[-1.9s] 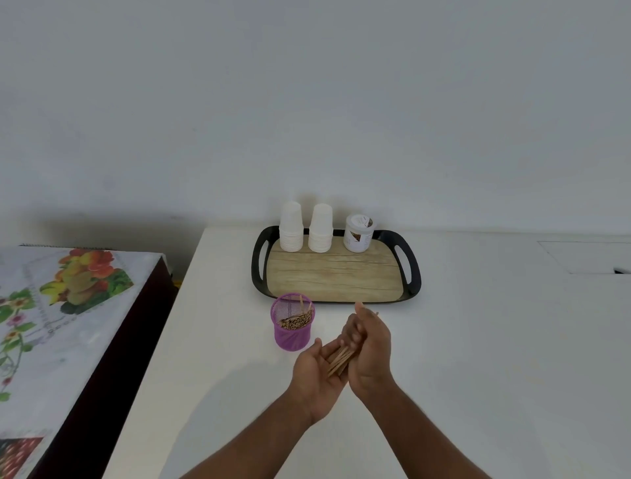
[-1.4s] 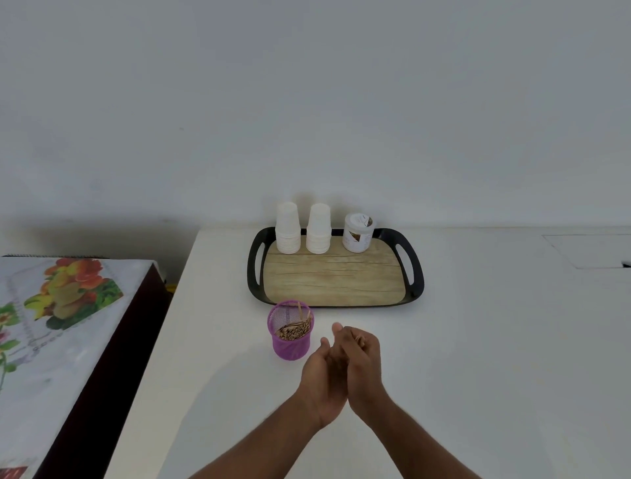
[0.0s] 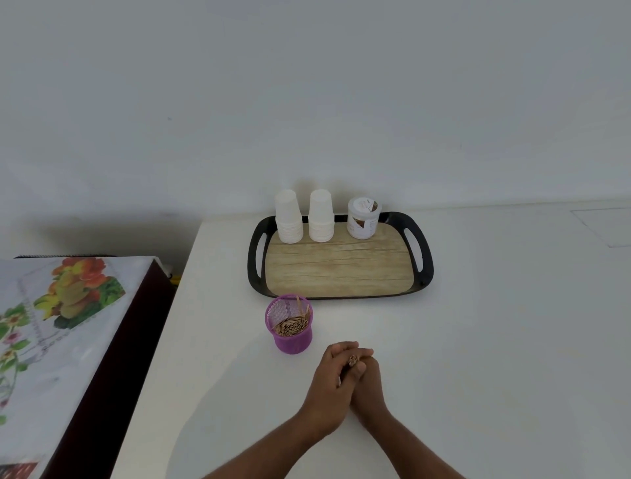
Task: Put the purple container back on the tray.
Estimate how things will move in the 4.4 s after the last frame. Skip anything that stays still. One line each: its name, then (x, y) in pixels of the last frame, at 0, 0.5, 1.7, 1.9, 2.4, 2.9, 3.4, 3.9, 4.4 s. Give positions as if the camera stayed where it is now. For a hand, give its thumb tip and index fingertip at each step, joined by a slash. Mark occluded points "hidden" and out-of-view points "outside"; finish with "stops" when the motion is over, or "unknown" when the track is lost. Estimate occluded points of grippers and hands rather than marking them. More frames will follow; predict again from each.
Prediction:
purple plastic container: (290, 325) (290, 325) (287, 330) (286, 329) (302, 336) (310, 349) (312, 354) (330, 340) (324, 354)
bundle of wooden stir sticks: (352, 362) (346, 375) (288, 323) (288, 329) hidden hidden hidden hidden hidden
left hand: (361, 365)/(373, 353) (348, 359)/(361, 363) (310, 350)/(280, 311) (314, 350)/(286, 307) (313, 356)/(295, 318) (263, 362)/(252, 334) stops
right hand: (341, 364)/(335, 373) (331, 368)/(334, 386) (295, 313)/(294, 308) (295, 323)/(299, 318) (276, 371)/(307, 314) (285, 379)/(319, 324) (286, 386)/(319, 330) (301, 373)/(335, 326) (299, 393)/(340, 330)

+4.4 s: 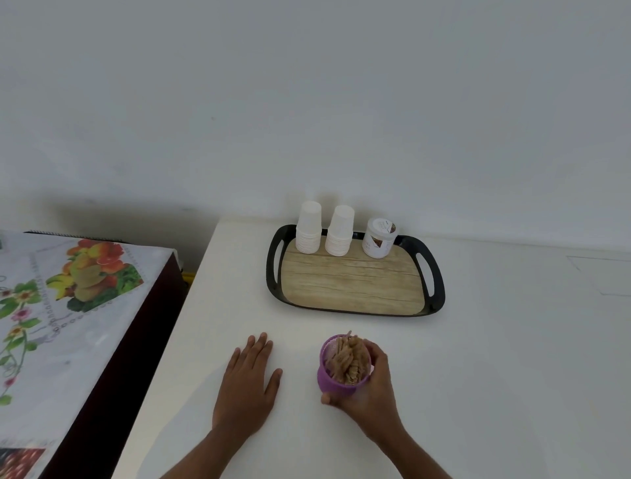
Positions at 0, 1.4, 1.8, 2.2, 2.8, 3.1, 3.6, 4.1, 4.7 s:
purple plastic container: (344, 366) (338, 372) (339, 370) (339, 372) (339, 367) (338, 365) (332, 369) stops
right hand: (320, 402)/(361, 344) (316, 406)/(346, 347) (317, 396)/(350, 351) (318, 401)/(349, 347) (314, 393)/(353, 351) (311, 395)/(350, 352) (307, 395)/(343, 352) stops

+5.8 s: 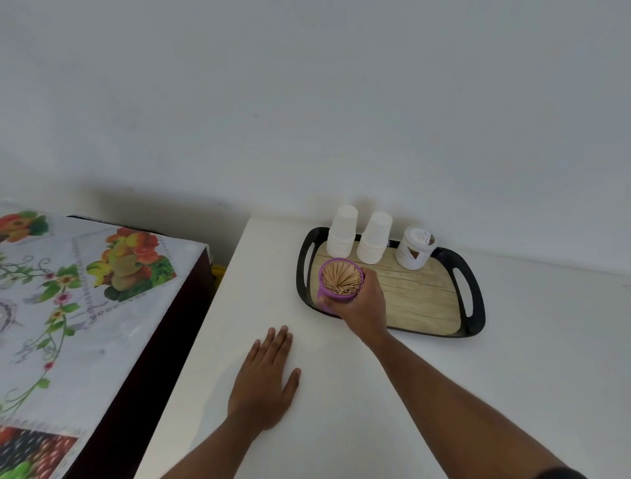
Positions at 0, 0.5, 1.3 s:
right hand: (318, 298)/(353, 272) (315, 298)/(349, 273) (348, 330)/(370, 305)

